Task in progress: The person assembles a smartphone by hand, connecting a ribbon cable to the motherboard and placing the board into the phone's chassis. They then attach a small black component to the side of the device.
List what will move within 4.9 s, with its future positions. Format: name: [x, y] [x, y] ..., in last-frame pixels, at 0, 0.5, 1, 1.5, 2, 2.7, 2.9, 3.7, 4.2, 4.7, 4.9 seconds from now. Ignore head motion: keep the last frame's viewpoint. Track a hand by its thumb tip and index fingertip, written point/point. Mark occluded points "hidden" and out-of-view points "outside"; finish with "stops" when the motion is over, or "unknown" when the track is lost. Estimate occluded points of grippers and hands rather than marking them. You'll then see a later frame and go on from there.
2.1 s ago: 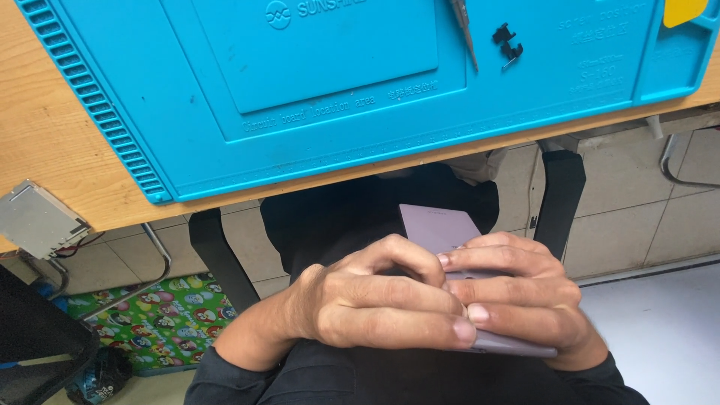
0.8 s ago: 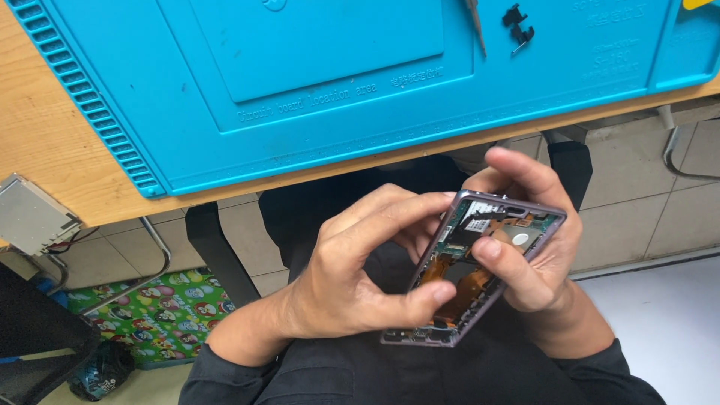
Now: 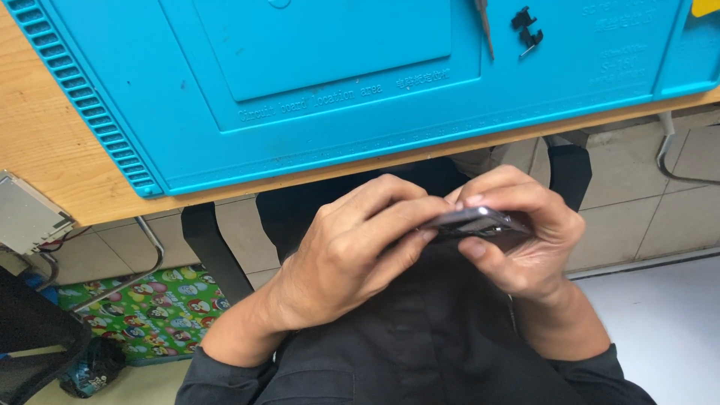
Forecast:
opened lilac smartphone: [464, 232] [440, 235] [419, 320] [411, 327] [424, 292] [447, 261] [452, 262] [439, 271] [441, 270] [467, 285] [467, 289]
white label tab with black end: [470, 227] [470, 244] [469, 266] [471, 283] [465, 233] [451, 241] [455, 246] [443, 240] [443, 240] [433, 234] [429, 231]
left hand: [431, 228]/[447, 204] [431, 223]/[439, 199] [439, 277]/[478, 213] [431, 286]/[481, 227] [426, 253]/[451, 179] [432, 253]/[427, 229] [427, 262]/[430, 238] [428, 264]/[422, 235] [426, 256]/[423, 232] [432, 282]/[421, 261] [424, 288]/[420, 265]
right hand: [463, 239]/[477, 204] [454, 211]/[461, 189] [491, 302]/[482, 176] [530, 353]/[492, 189] [494, 301]/[487, 182] [461, 266]/[451, 205] [450, 263]/[441, 216] [470, 253]/[427, 209] [498, 238]/[424, 213] [470, 312]/[418, 250] [469, 321]/[415, 257]

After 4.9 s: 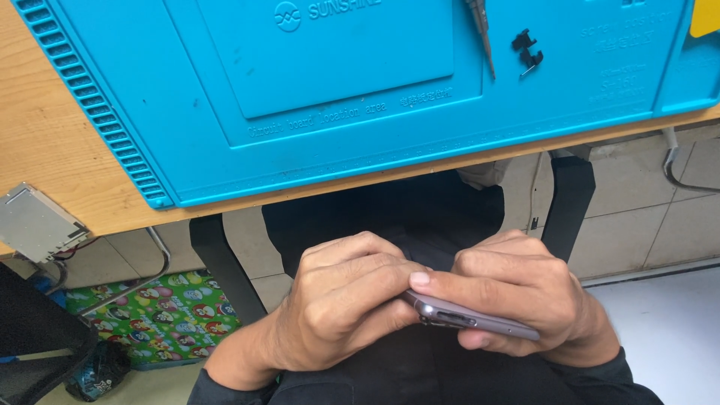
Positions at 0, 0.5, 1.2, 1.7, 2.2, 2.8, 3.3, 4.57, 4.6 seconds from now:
opened lilac smartphone: [467, 306] [435, 265] [416, 272] [414, 270] [415, 273] [423, 291] [426, 297] [430, 308] [430, 308]
white label tab with black end: [430, 248] [422, 243] [411, 230] [401, 236] [398, 246] hidden hidden hidden hidden
left hand: [425, 305]/[421, 282] [411, 295]/[403, 239] [401, 255]/[410, 212] [401, 246]/[407, 213] [400, 257]/[407, 217] [406, 344]/[423, 345] [398, 377]/[423, 383] [396, 372]/[423, 376] [395, 371]/[422, 376]
right hand: [468, 338]/[417, 273] [435, 259]/[409, 230] [417, 254]/[400, 225] [413, 251]/[402, 236] [408, 262]/[426, 259] [421, 314]/[406, 298] [434, 331]/[414, 318] [428, 330]/[409, 316] [428, 331]/[409, 315]

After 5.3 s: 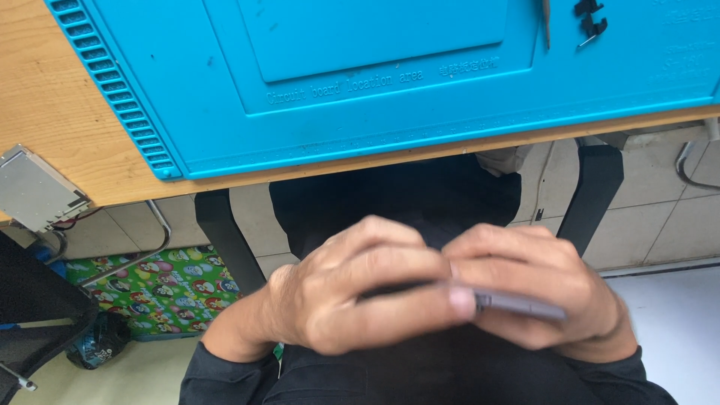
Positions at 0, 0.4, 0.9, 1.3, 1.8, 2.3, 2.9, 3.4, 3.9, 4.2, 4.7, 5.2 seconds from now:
opened lilac smartphone: [495, 299] [467, 270] [480, 274] [493, 287] [520, 287] [546, 309] [537, 314] [533, 314] [536, 316] [522, 296] [481, 245] [458, 250]
white label tab with black end: hidden hidden [460, 215] [315, 137] [276, 32] stops
left hand: [438, 305]/[462, 291] [453, 255]/[463, 234] [484, 264]/[479, 246] [342, 189]/[311, 174] [462, 389]/[459, 361] [443, 387]/[470, 391] [426, 379]/[455, 384] [434, 381]/[467, 394] [434, 376]/[474, 401] [413, 350]/[453, 376] [445, 254]/[466, 207] [442, 296]/[448, 206]
right hand: [456, 305]/[441, 282] [469, 261]/[445, 222] [554, 224]/[460, 143] [618, 233]/[496, 182] [671, 216]/[509, 165] [646, 246]/[489, 179] [599, 231]/[485, 161] [606, 251]/[492, 163] [600, 252]/[495, 163] [579, 259]/[501, 151] [481, 256]/[482, 229] [475, 247]/[487, 239]

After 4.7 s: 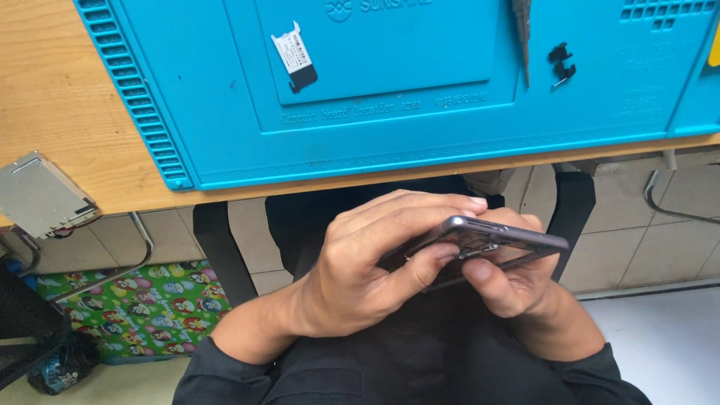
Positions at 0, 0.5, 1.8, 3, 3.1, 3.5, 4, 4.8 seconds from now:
opened lilac smartphone: [478, 250] [458, 254] [453, 259] [446, 251] [446, 251] [442, 248] [445, 243] [449, 238]
white label tab with black end: [295, 58] [295, 58] hidden [419, 221] [418, 220] [411, 204] [419, 217] [434, 202]
left hand: [452, 251]/[469, 211] [451, 288]/[454, 209] [406, 255]/[411, 245] [409, 228]/[401, 223] [408, 226]/[399, 222] [405, 207]/[394, 213] [403, 222]/[391, 217] [429, 219]/[432, 189]
right hand: [476, 264]/[476, 239] [471, 255]/[482, 247] [439, 256]/[431, 234] [434, 251]/[431, 227] [439, 254]/[434, 224] [433, 243]/[428, 225] [434, 243]/[429, 221] [461, 226]/[460, 225]

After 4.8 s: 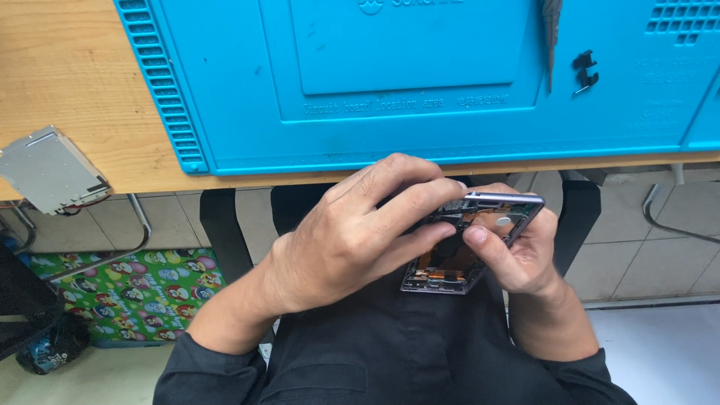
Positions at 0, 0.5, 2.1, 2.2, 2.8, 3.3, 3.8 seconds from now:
opened lilac smartphone: [464, 240] [481, 235] [586, 239] [586, 249] [567, 276] [560, 274] [568, 265]
black SIM tray with lilac cap: hidden hidden hidden hidden [683, 347] [654, 336] [583, 264]
left hand: [450, 220]/[456, 190] [458, 236]/[470, 194] unknown
right hand: [473, 229]/[472, 228] [453, 242]/[461, 205] [542, 235]/[564, 220] [545, 241]/[569, 226] [563, 282]/[547, 249] [550, 282]/[529, 246] [485, 253]/[502, 234]

